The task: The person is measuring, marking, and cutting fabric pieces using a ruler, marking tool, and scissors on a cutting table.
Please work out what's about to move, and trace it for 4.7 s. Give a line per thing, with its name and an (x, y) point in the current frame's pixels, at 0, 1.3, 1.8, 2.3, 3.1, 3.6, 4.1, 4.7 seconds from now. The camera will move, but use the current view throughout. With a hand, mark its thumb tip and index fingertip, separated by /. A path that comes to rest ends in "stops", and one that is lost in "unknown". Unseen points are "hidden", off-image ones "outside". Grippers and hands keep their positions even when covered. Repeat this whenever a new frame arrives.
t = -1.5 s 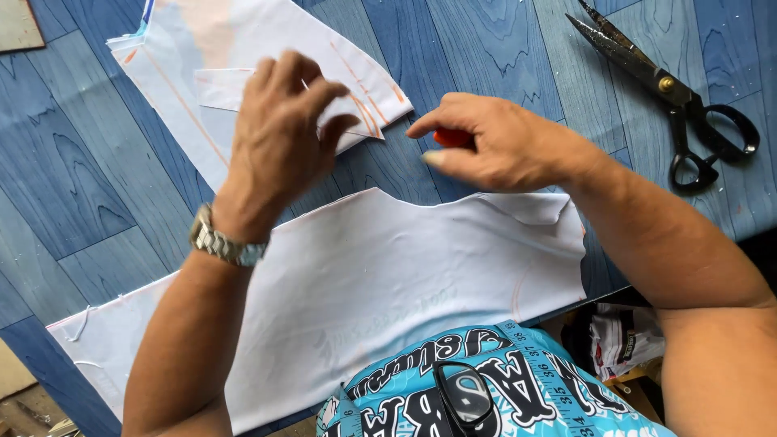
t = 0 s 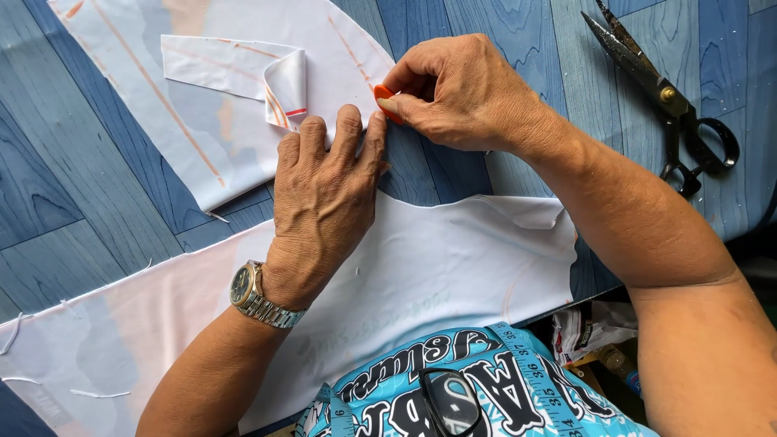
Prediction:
orange tailor's chalk: (386, 101) hidden hidden outside hidden hidden hidden hidden
small white fabric piece with red stripe: (253, 75) (253, 75) (253, 75) (280, 81) (271, 80) (235, 68) (300, 83) (303, 100)
left hand: (375, 147)/(375, 109) (348, 158)/(366, 102) (352, 168)/(372, 106) (269, 90)/(269, 63) (268, 97)/(249, 102) (326, 105)/(330, 89) (243, 62)/(225, 57) (225, 104)/(251, 80)

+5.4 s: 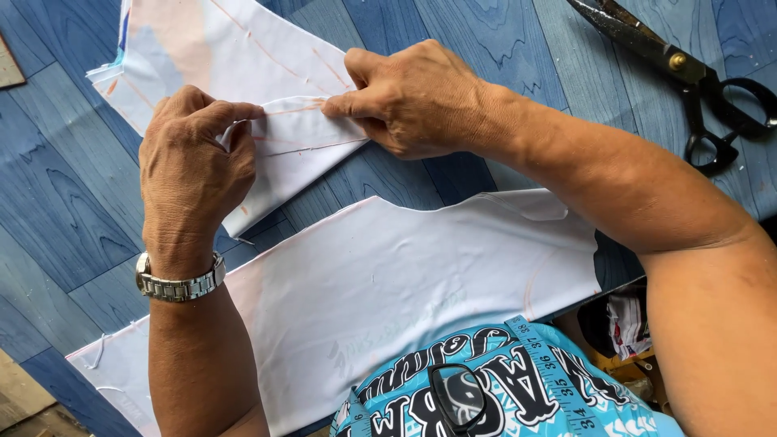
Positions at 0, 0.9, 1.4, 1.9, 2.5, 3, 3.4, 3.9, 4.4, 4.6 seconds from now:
orange tailor's chalk: hidden hidden hidden hidden hidden (312, 17) outside outside (257, 7) (285, 18)
small white fabric piece with red stripe: (297, 125) (290, 100) (282, 100) (282, 100) (268, 91) (271, 83) (279, 83) (275, 81) (254, 70) (210, 29)
left hand: (242, 128)/(261, 114) (248, 56)/(267, 67) (226, 24)/(243, 39) (233, 45)/(212, 43) (196, 11)/outside (197, 9)/outside (204, 5)/outside (186, 2)/outside outside outside
right hand: (353, 120)/(327, 111) (340, 113)/(331, 109) (313, 87)/(287, 84) (297, 78)/(272, 66) (303, 79)/(270, 64) (324, 25)/(249, 6) outside outside outside outside

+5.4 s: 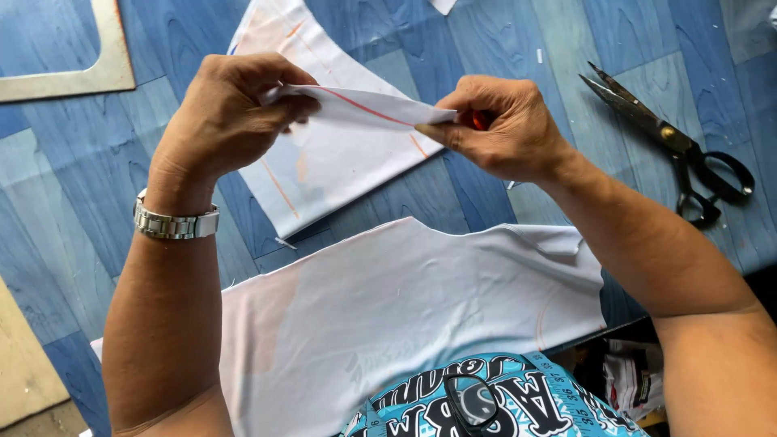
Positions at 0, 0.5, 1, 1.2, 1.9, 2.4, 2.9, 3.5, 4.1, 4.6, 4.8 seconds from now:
orange tailor's chalk: (478, 120) hidden hidden hidden hidden hidden hidden (454, 173) hidden hidden hidden
small white fabric piece with red stripe: (364, 107) (368, 141) (356, 153) (363, 152) (369, 148) (364, 127) (361, 130) (362, 132) (342, 123) (333, 118) (331, 114)
left hand: (297, 114)/(316, 101) (302, 120)/(317, 137) (252, 104)/(252, 95) (313, 149)/(294, 136) (322, 130)/(304, 128) (328, 90)/(320, 89) (321, 103)/(317, 100) (322, 107)/(317, 102) (316, 99)/(317, 81) (303, 87)/(307, 70) (297, 73)/(312, 52)
right hand: (425, 127)/(434, 128) (451, 125)/(433, 150) (444, 163)/(430, 168) (448, 172)/(438, 174) (431, 197)/(425, 183) (424, 198)/(421, 169) (425, 193)/(420, 158) (427, 177)/(411, 151) (377, 145)/(376, 135) (359, 124)/(350, 117) (361, 128)/(350, 114)

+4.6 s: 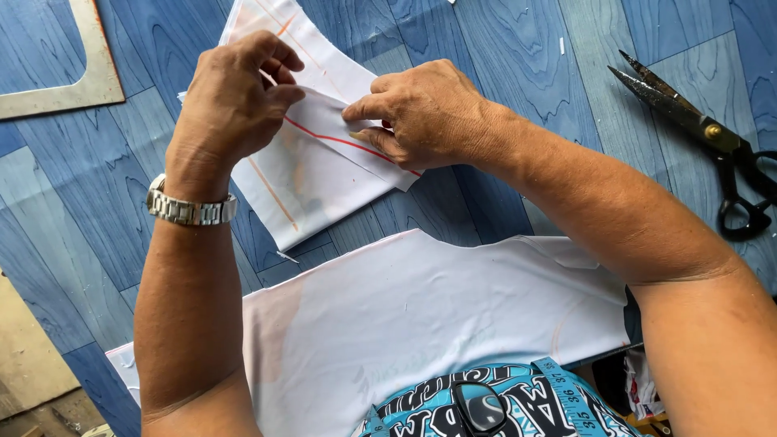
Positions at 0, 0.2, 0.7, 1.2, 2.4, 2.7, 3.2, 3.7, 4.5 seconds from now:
small white fabric piece with red stripe: (328, 125) (326, 121) (332, 126) (317, 111) (315, 99) (310, 96) (321, 99) (446, 167) (438, 161)
left hand: (295, 94)/(298, 74) (287, 78)/(302, 54) (292, 74)/(299, 51) (266, 57)/(285, 21) (294, 36)/(275, 37) (278, 45)/(282, 47) (362, 169)/(357, 152) (458, 174)/(466, 156) (386, 170)/(370, 103)
right hand: (355, 132)/(347, 123) (358, 136)/(346, 120) (335, 108)/(322, 99) (333, 118)/(318, 89) (316, 100)/(315, 70) (323, 105)/(297, 59) (369, 73)/(339, 55) (498, 118)/(486, 100) (480, 180)/(483, 125)

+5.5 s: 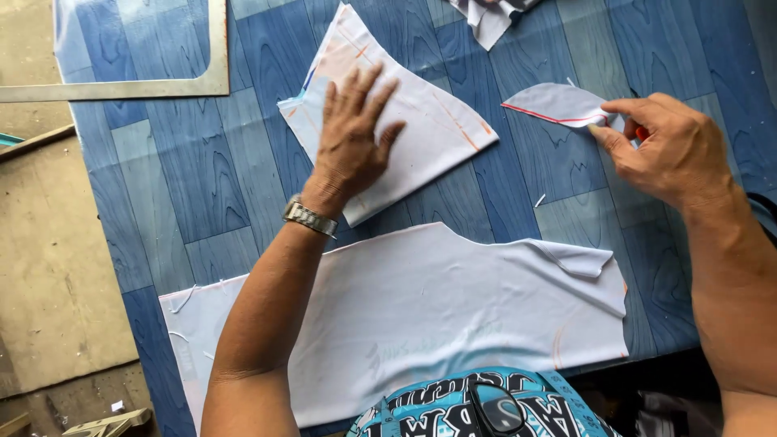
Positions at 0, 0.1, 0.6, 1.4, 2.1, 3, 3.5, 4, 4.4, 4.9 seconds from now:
orange tailor's chalk: (641, 134) (635, 130) hidden hidden (526, 140) (460, 221) (504, 198) (531, 185) (538, 187) (533, 199)
small white fabric piece with red stripe: (556, 104) (553, 104) (538, 28) hidden hidden hidden hidden hidden hidden hidden
metal L-square ruler: (216, 83) (216, 83) (216, 83) (216, 83) (223, 83) (318, 301) (368, 221) (348, 211) (350, 203) (351, 206)
left hand: (405, 123)/(395, 79) (390, 116)/(379, 77) (302, 83)/(319, 58) (215, 92)/(208, 68) (228, 90)/(203, 87) (342, 306)/(336, 274) (330, 183)/(311, 135) (327, 171)/(319, 156) stops
right hand: (595, 132)/(606, 106) (586, 129)/(600, 104) (562, 25)/(573, 25) (457, 170)/(453, 157) (482, 143)/(483, 125) (459, 239)/(404, 160) (498, 148)/(468, 156) (511, 154)/(485, 146) (512, 162)/(499, 144) (543, 224)/(501, 178)

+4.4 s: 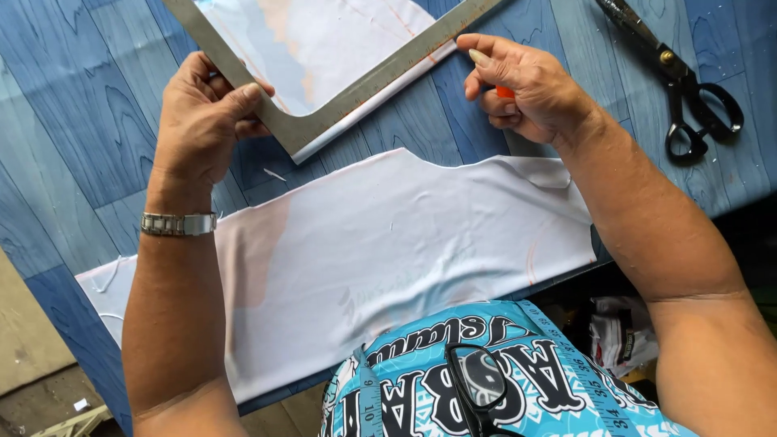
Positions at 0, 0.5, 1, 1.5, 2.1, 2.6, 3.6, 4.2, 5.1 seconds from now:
orange tailor's chalk: (505, 91) (501, 105) (480, 111) (464, 124) hidden hidden (381, 173) (370, 167) (312, 126)
metal L-square ruler: (295, 134) (296, 136) (286, 135) (306, 169) (257, 350) (254, 172) (280, 155) (274, 155) (264, 152)
left hand: (258, 86)/(241, 66) (260, 93)/(244, 69) (255, 88)/(241, 68) (267, 118)/(252, 84) (238, 408)/(210, 352) (258, 191)/(249, 154) (277, 177)/(261, 151) (275, 176)/(268, 152) (270, 178)/(261, 129)
right hand: (476, 62)/(459, 45) (513, 132)/(463, 86) (473, 108)/(457, 75) (472, 88)/(439, 83) (305, 163)/(335, 196) (292, 116)/(304, 113) (384, 178)/(368, 178) (370, 172)/(359, 172) (329, 117)/(309, 121)

